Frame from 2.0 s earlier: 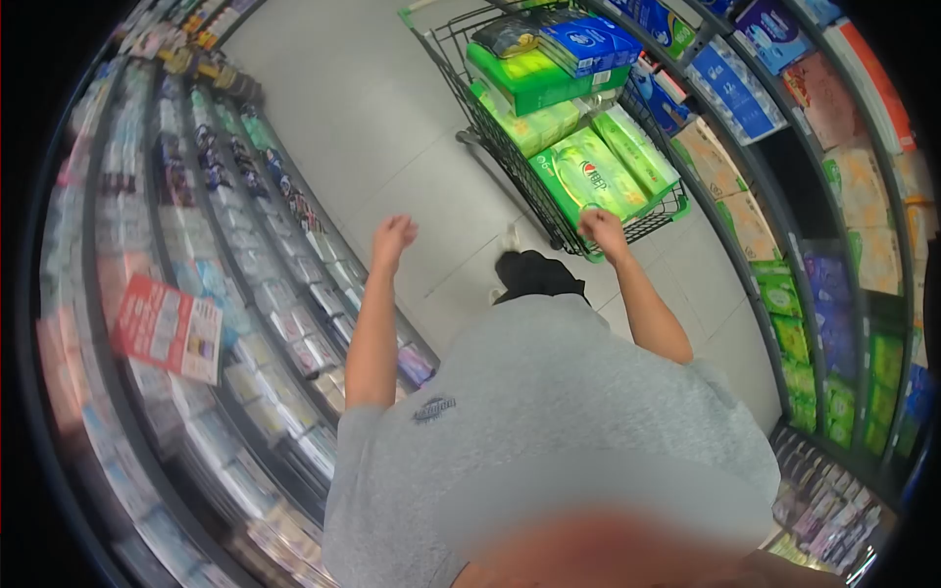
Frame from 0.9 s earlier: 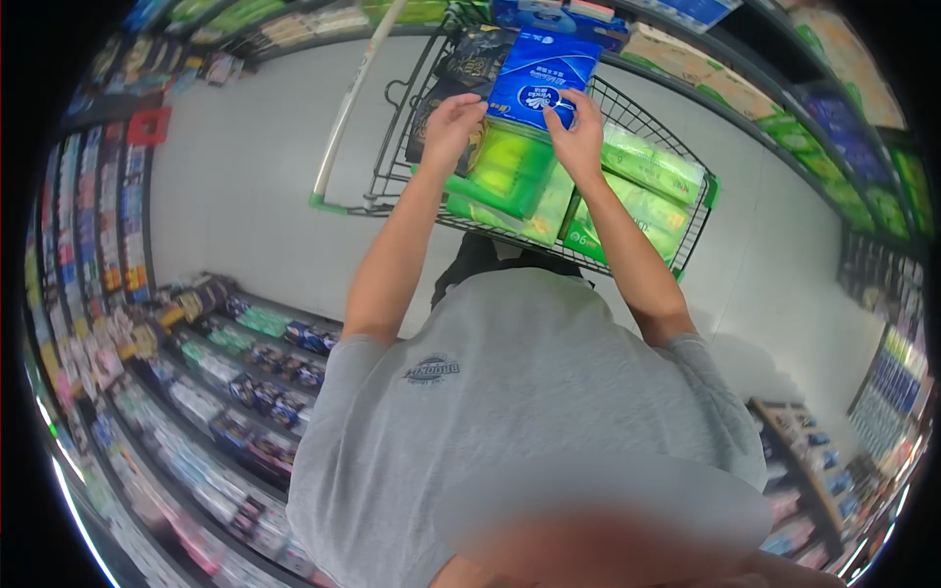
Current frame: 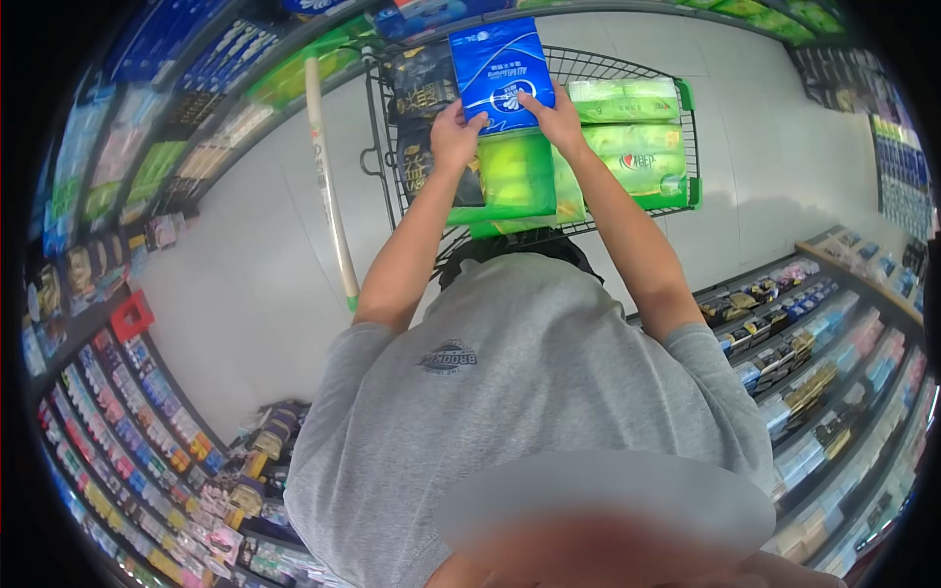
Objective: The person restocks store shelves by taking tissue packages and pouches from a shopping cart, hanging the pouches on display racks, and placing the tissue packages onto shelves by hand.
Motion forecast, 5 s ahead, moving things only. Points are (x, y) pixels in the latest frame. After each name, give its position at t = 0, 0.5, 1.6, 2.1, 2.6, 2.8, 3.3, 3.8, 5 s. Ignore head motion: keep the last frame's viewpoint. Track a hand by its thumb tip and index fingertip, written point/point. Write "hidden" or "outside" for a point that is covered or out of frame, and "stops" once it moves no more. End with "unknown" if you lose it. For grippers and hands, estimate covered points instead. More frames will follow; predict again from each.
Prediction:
blue tissue package: (501, 75) (509, 74) (499, 188) (408, 276) (278, 289) (233, 303) (173, 257) (167, 151) hidden
left hand: (482, 117)/(465, 101) (485, 118)/(466, 102) (420, 354)/(416, 285) (324, 423)/(331, 384) (231, 431)/(222, 400) (201, 435)/(193, 404) (143, 360)/(142, 344) (80, 279)/(85, 250) unknown
right hand: (520, 96)/(541, 83) (529, 95)/(543, 84) (593, 299)/(588, 250) (478, 394)/(458, 367) (237, 374)/(230, 356) (176, 378)/(176, 368) (174, 346)/(177, 330) (107, 212)/(114, 192) unknown

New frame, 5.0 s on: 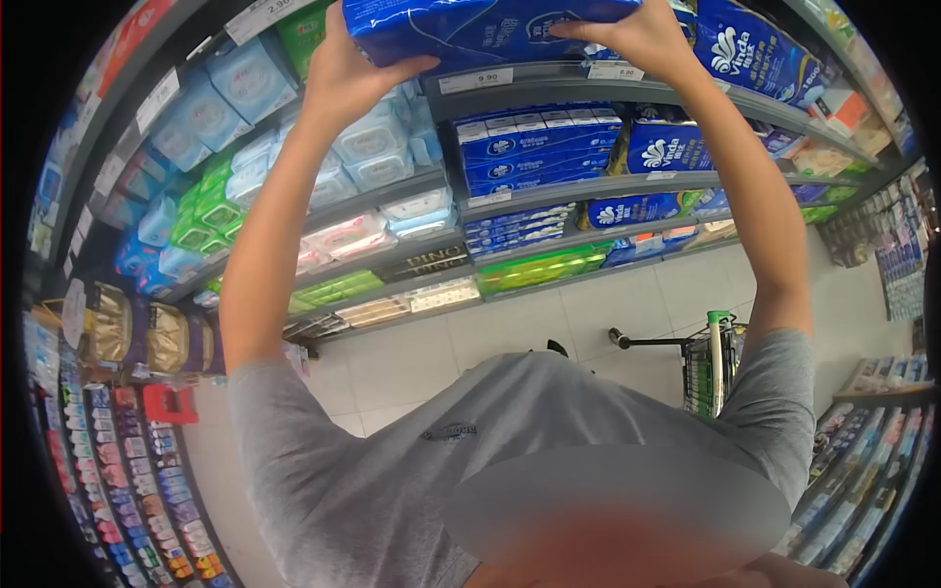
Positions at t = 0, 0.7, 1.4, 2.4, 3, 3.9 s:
left hand: (437, 59)/outside (456, 63)/(434, 42) (456, 61)/(432, 22) (462, 63)/(432, 27) (473, 39)/outside (450, 339)/(448, 326)
right hand: (559, 30)/outside (579, 38)/outside (572, 27)/outside (566, 39)/outside (536, 47)/outside (563, 331)/(574, 327)

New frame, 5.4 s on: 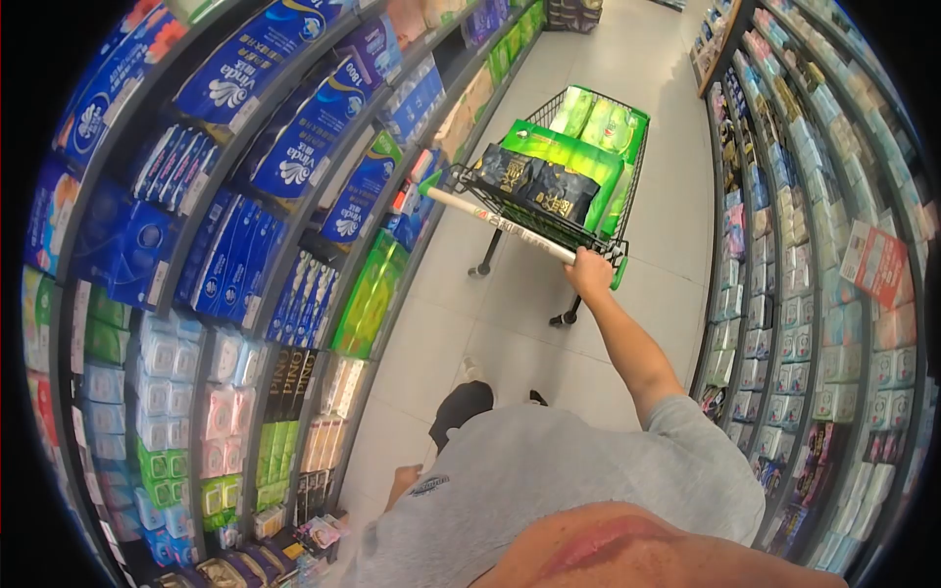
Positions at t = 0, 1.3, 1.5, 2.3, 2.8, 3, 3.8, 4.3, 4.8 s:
shopping cart with green trim: (566, 169) (573, 75) (585, 65) (601, 38) (603, 25) (604, 22) (604, 13) stops
left hand: (421, 465)/(423, 470) (524, 126)/(516, 136) (533, 114)/(526, 122) (559, 59)/(552, 66) (565, 40)/(561, 44) (569, 33)/(565, 37) (574, 17)/(571, 21) (580, 8)/(578, 11) (586, 3)/(583, 6)
right hand: (570, 264)/(582, 260) (624, 170)/(633, 174) (634, 150)/(640, 153) (640, 91)/(642, 90) (639, 66)/(641, 65) (639, 59)/(641, 58) (634, 33)/(636, 32) (636, 23)/(637, 22) (639, 17)/(640, 17)

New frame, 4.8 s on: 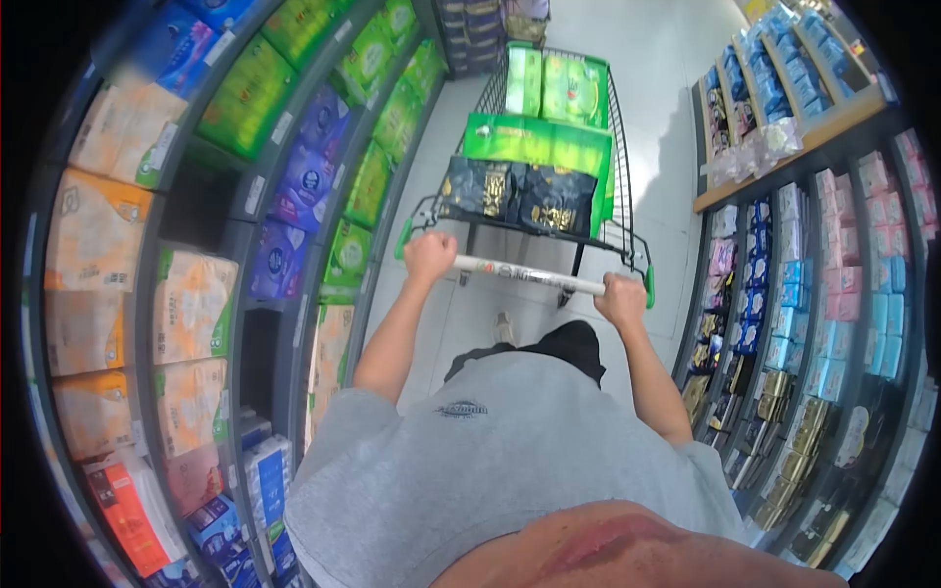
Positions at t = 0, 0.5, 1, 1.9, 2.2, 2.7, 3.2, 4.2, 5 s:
shopping cart with green trim: (540, 151) (551, 133) stops
black pouch with gold lettering: (556, 200) (556, 200) (574, 159) (580, 151) (630, 118) (762, 158) (749, 103) outside outside
left hand: (451, 238)/(444, 246) (463, 199)/(457, 207) (568, 169)/(540, 150) (563, 160)/(544, 153) (619, 133)/(614, 135) (752, 157)/(745, 155) (742, 108)/(736, 103) outside outside
right hand: (606, 290)/(610, 288) (618, 247)/(617, 236) (584, 169)/(597, 132) (591, 150)/(601, 127) (647, 124)/(651, 121) (784, 160)/(773, 171) (764, 109)/(756, 106) outside outside

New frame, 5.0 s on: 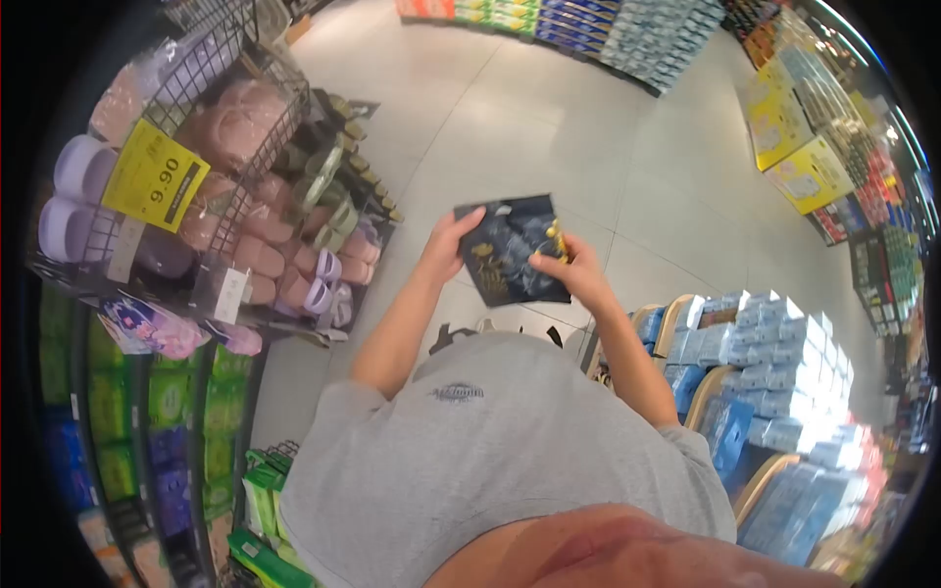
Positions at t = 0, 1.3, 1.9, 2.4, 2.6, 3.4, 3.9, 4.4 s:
black pouch with gold lettering: (513, 250) (437, 43) (345, 33) (297, 55) (285, 60) (281, 76) (283, 81) (281, 62)
left hand: (480, 210)/(490, 208) (409, 34)/(412, 37) (322, 31)/(323, 35) (276, 59)/(276, 64) (269, 66)/(269, 73) (270, 81)/(271, 88) (278, 87)/(276, 95) (290, 63)/(281, 67)
right hand: (534, 259)/(537, 241) (436, 25)/(433, 28) (337, 18)/(336, 21) (279, 51)/(277, 56) (267, 59)/(264, 65) (261, 78)/(260, 84) (265, 80)/(263, 87) (268, 63)/(259, 61)

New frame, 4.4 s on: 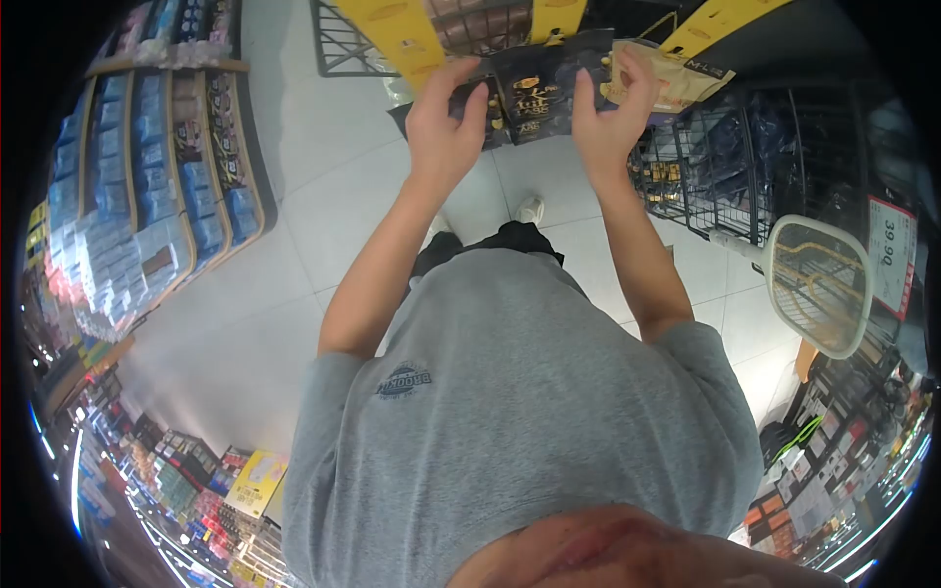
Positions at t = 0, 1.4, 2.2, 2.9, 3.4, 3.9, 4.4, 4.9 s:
left hand: (483, 87)/(473, 59) (259, 213)/(264, 214) (230, 140)/(236, 142) (199, 11)/(204, 10) (188, 47)/(188, 50) unknown
right hand: (591, 73)/(615, 57) (408, 142)/(413, 138) (318, 34)/(324, 33) outside outside unknown

